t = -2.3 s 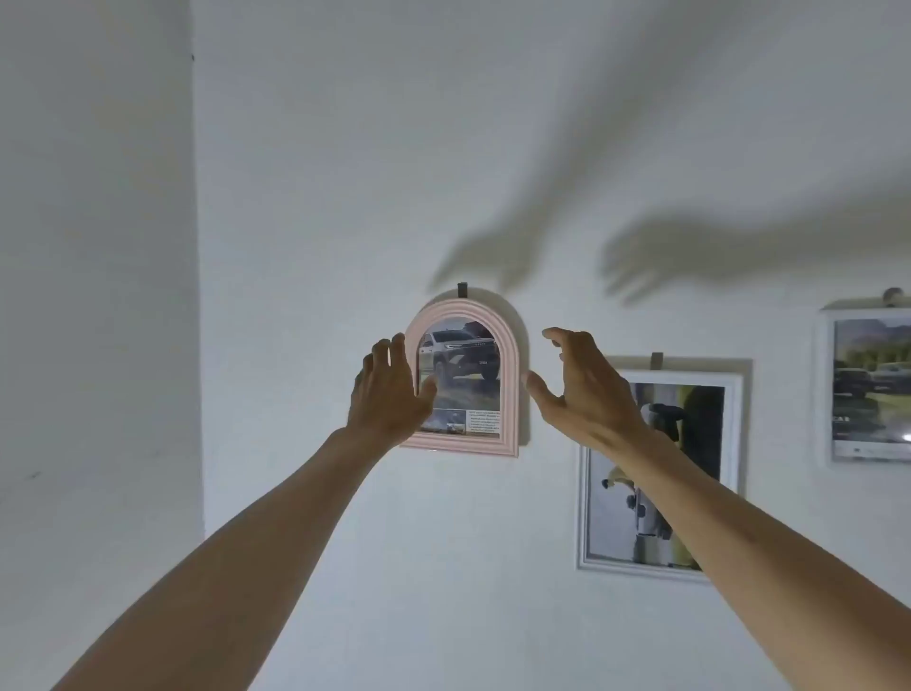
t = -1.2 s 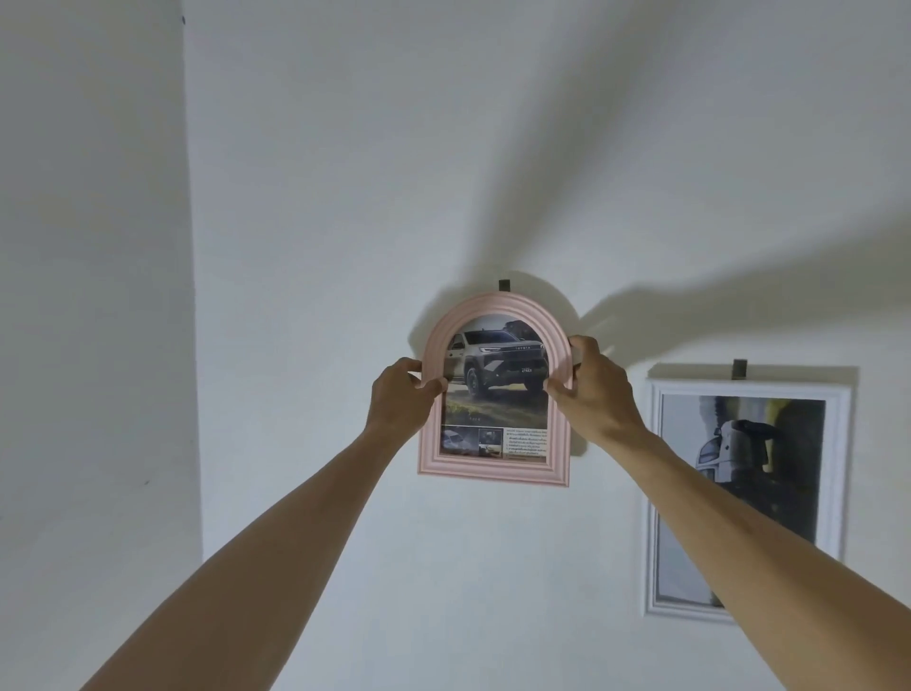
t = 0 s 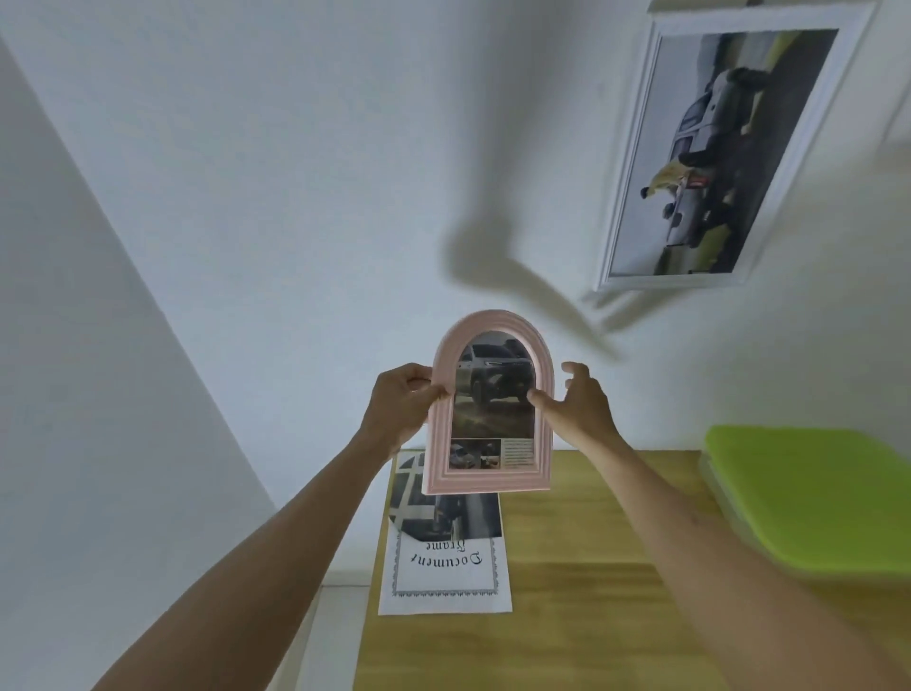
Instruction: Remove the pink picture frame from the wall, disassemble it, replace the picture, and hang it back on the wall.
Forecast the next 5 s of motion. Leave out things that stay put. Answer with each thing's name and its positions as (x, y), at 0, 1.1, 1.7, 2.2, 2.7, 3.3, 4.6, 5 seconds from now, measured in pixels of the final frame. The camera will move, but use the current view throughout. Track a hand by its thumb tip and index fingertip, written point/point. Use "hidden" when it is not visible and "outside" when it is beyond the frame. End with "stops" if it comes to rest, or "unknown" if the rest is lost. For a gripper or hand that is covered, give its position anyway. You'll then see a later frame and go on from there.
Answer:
pink arched picture frame: (490, 403) (493, 492) (494, 513) (473, 539) (467, 538) (480, 530) (565, 534) (551, 547)
brown arched backing board: hidden (493, 492) (493, 513) (471, 539) (467, 537) (483, 527) (636, 526) (660, 537)
arched SUV picture with dashboard print on reverse: (492, 402) hidden hidden hidden hidden hidden (552, 533) (544, 547)
left hand: (452, 388)/(444, 381) (456, 475)/(427, 436) (434, 508)/(442, 463) (419, 521)/(426, 474) (412, 532)/(413, 485) (422, 533)/(416, 495) (526, 553)/(505, 510) (515, 565)/(493, 524)
right hand: (530, 390)/(562, 365) (543, 437)/(525, 410) (523, 447)/(514, 413) (514, 456)/(512, 449) (508, 458)/(503, 456) (525, 466)/(525, 447) (703, 536)/(685, 503) (708, 553)/(711, 522)

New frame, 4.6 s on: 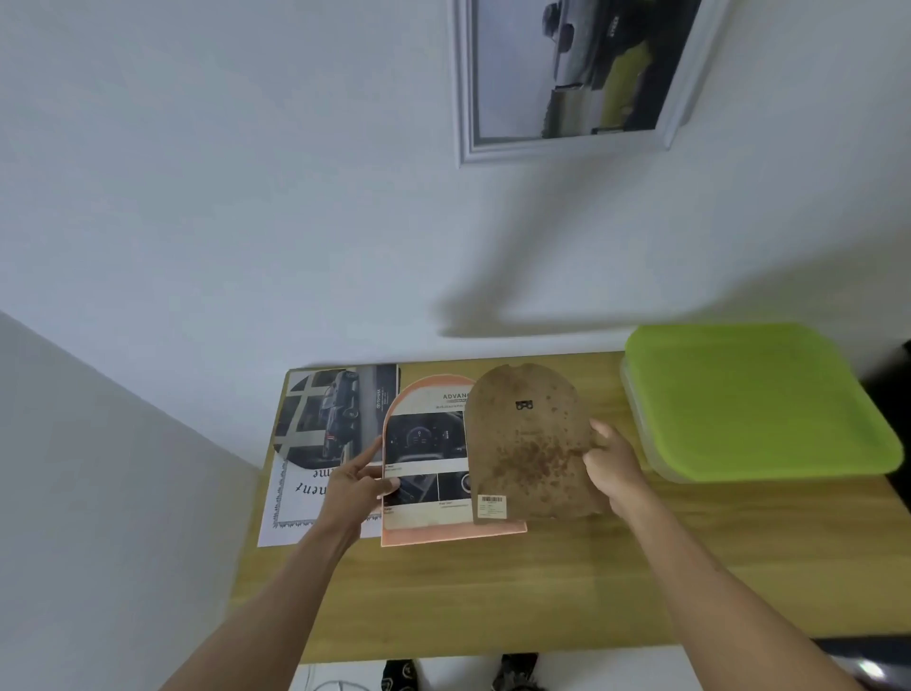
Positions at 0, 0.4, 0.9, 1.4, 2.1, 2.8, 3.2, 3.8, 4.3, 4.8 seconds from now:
pink arched picture frame: (448, 462) (434, 475) (445, 473) (458, 470) stops
brown arched backing board: (531, 445) (560, 451) (591, 448) stops
arched SUV picture with dashboard print on reverse: (438, 459) (429, 472) (437, 470) (456, 467) (457, 467) (462, 471) (478, 467) (601, 538) (727, 565) (715, 553)
left hand: (397, 488)/(383, 440) (386, 500)/(372, 455) (397, 498)/(381, 454) (407, 490)/(411, 458) (433, 490)/(406, 477) (433, 494)/(411, 476) (423, 469)/(425, 474) (553, 551)/(556, 553) (692, 576)/(701, 581) (725, 603)/(706, 543)
right hand: (597, 455)/(587, 419) (604, 467)/(616, 433) (584, 472)/(587, 434) (535, 484)/(526, 478) (494, 487)/(503, 476) (491, 475)/(511, 446) (522, 483)/(520, 457) (673, 570)/(673, 554) (811, 590)/(807, 573) (775, 573)/(767, 533)

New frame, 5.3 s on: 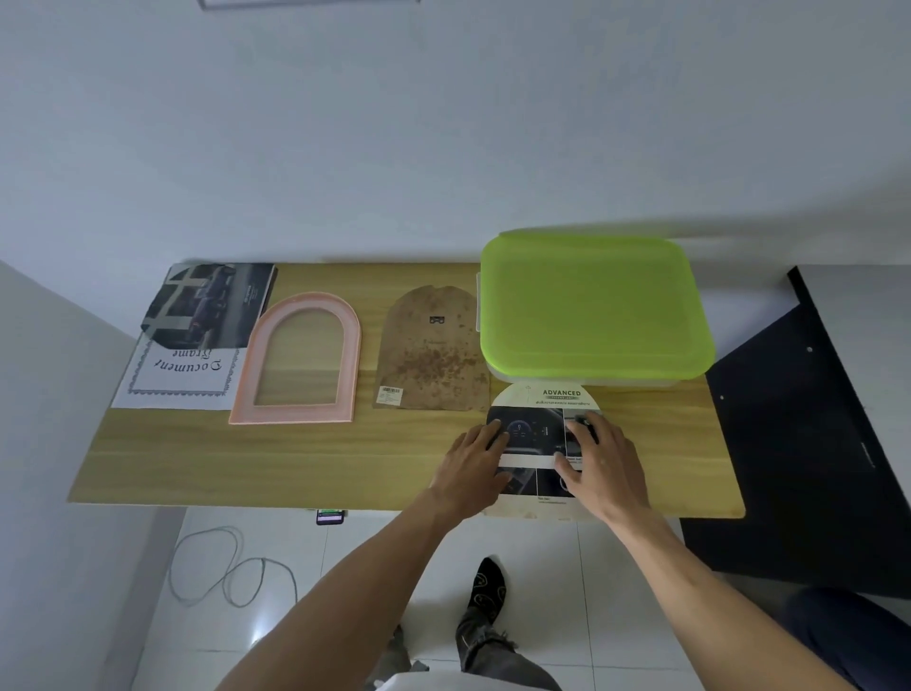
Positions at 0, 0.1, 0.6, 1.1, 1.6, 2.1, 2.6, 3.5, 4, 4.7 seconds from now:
arched dark pickup truck picture: (208, 305) (208, 305) (208, 305) (208, 305) (217, 306) (202, 294) (176, 280) (336, 373) (341, 377) (344, 375)
left hand: (509, 471)/(504, 426) (499, 460)/(490, 424) (325, 393)/(311, 372) (174, 356)/(159, 335) (183, 350)/(178, 332) (152, 315)/(155, 318) (38, 218)/(51, 226) (237, 357)/(249, 327) (251, 359)/(256, 338) (247, 339)/(248, 323)
right hand: (562, 462)/(572, 433) (548, 455)/(560, 427) (372, 379)/(391, 354) (211, 351)/(229, 325) (198, 347)/(207, 323) (183, 318)/(187, 316) (167, 250)/(153, 236) (339, 357)/(347, 344) (337, 360)/(341, 341) (336, 351)/(345, 324)

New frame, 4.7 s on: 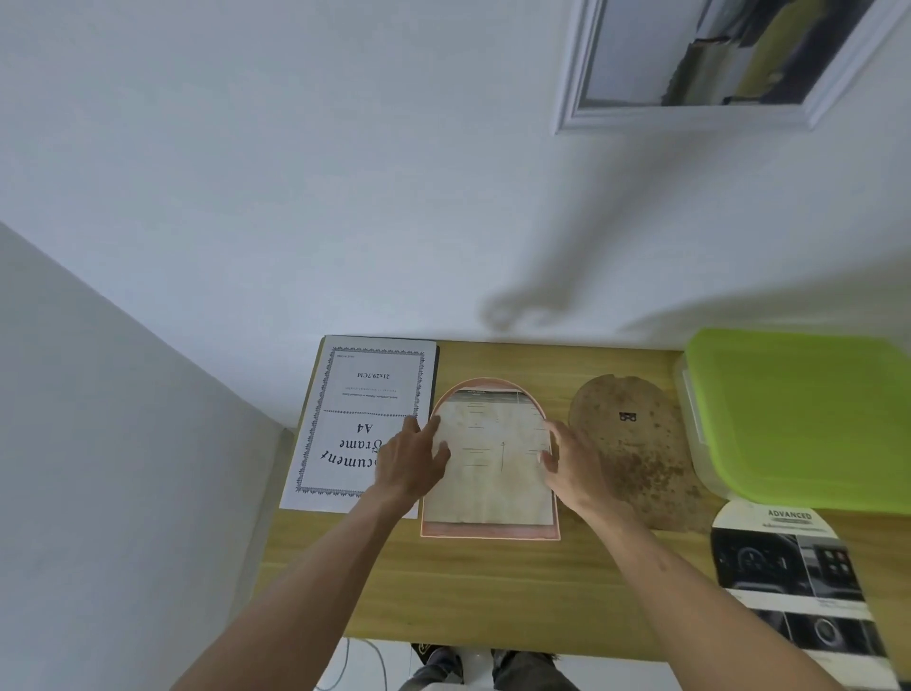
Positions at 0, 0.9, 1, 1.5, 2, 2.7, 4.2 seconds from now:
brown arched backing board: (636, 452) (633, 451) (637, 447) (550, 429) (489, 458) (489, 454) (491, 467)
arched dark pickup truck picture: (491, 457) (465, 464) (465, 464) (465, 464) hidden hidden hidden
left hand: (445, 439)/(436, 417) (606, 456)/(581, 444) (599, 451)/(584, 436) (494, 447)/(502, 401) (423, 486)/(430, 446) (426, 486)/(428, 434) (437, 486)/(469, 400)
right hand: (540, 455)/(542, 422) (651, 477)/(679, 456) (651, 475)/(683, 458) (588, 467)/(614, 431) (530, 500)/(551, 452) (532, 492)/(552, 447) (533, 502)/(498, 403)

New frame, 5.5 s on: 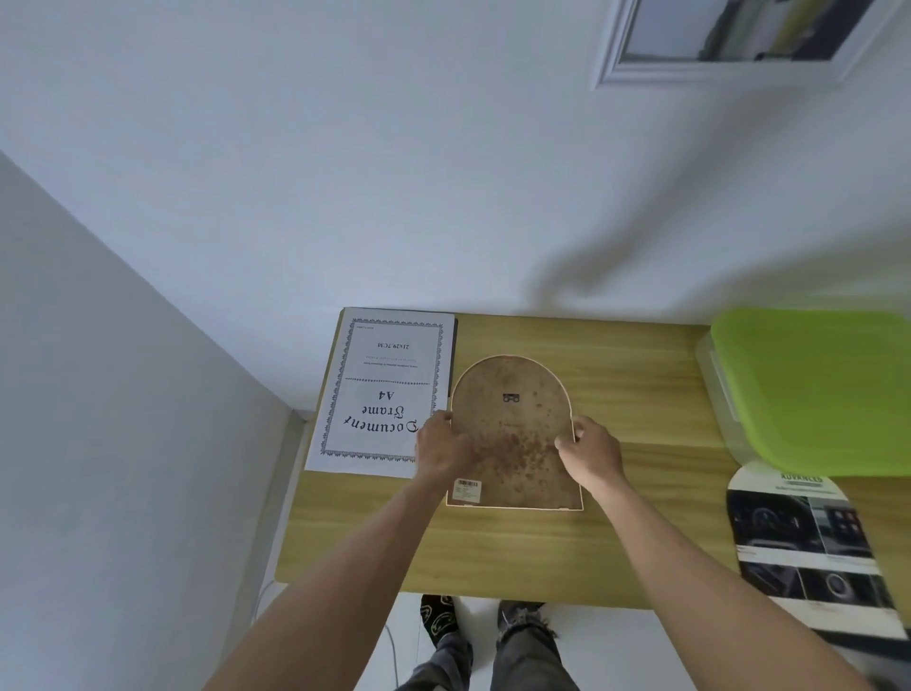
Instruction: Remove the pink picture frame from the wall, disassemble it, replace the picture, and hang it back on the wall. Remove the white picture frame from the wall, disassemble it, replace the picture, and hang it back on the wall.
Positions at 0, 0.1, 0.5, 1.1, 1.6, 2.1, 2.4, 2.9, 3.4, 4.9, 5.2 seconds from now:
pink arched picture frame: (512, 435) (519, 433) (539, 401) (610, 366) (596, 279) outside outside outside outside outside outside
brown arched backing board: (512, 435) (519, 433) (540, 402) (626, 386) hidden hidden hidden hidden hidden hidden hidden
arched dark pickup truck picture: hidden hidden hidden hidden (598, 273) outside outside outside outside outside outside
left hand: (464, 442)/(454, 418) (467, 441)/(451, 412) (494, 417)/(492, 385) (640, 394)/(631, 373) (485, 216)/(405, 157) outside unknown
right hand: (566, 440)/(564, 424) (566, 441)/(570, 418) (590, 416)/(595, 393) (595, 303)/(623, 267) (759, 188)/(788, 78) outside unknown

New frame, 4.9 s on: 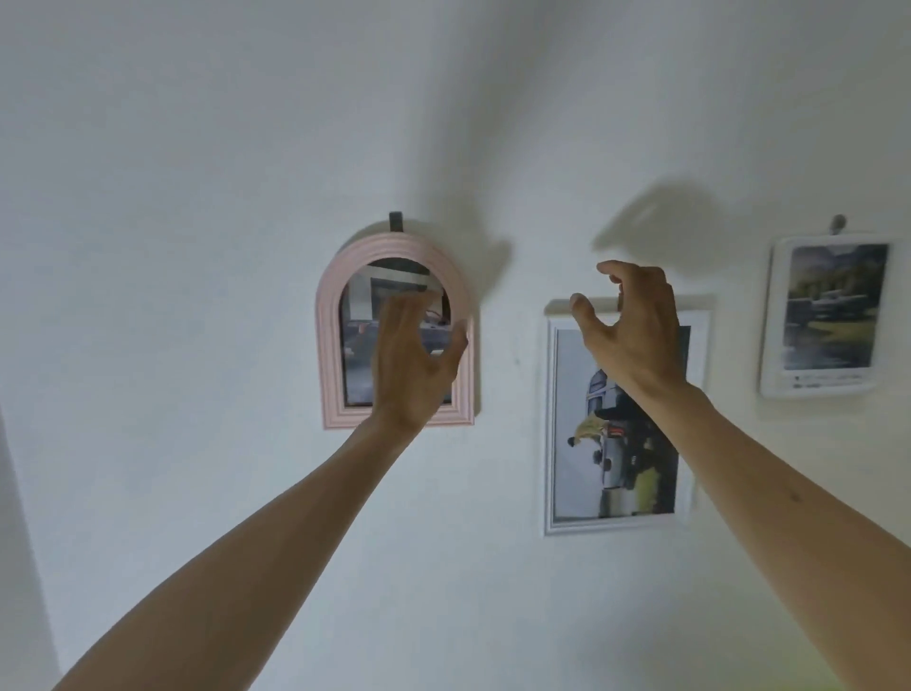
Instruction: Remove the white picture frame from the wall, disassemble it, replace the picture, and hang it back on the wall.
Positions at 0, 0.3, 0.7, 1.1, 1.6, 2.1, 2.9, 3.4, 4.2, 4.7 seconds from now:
white rectangular picture frame: (622, 422) (622, 422) (627, 422) (633, 429) (580, 609) outside outside outside outside outside
left hand: (466, 325)/(444, 300) (560, 379)/(531, 347) (565, 414)/(547, 391) (564, 415)/(556, 393) (524, 601)/(511, 587) outside outside outside outside outside
right hand: (578, 299)/(603, 267) (677, 348)/(716, 309) (691, 397)/(703, 352) (702, 401)/(712, 354) (647, 565)/(661, 507) (533, 656)/(549, 640) outside outside outside outside

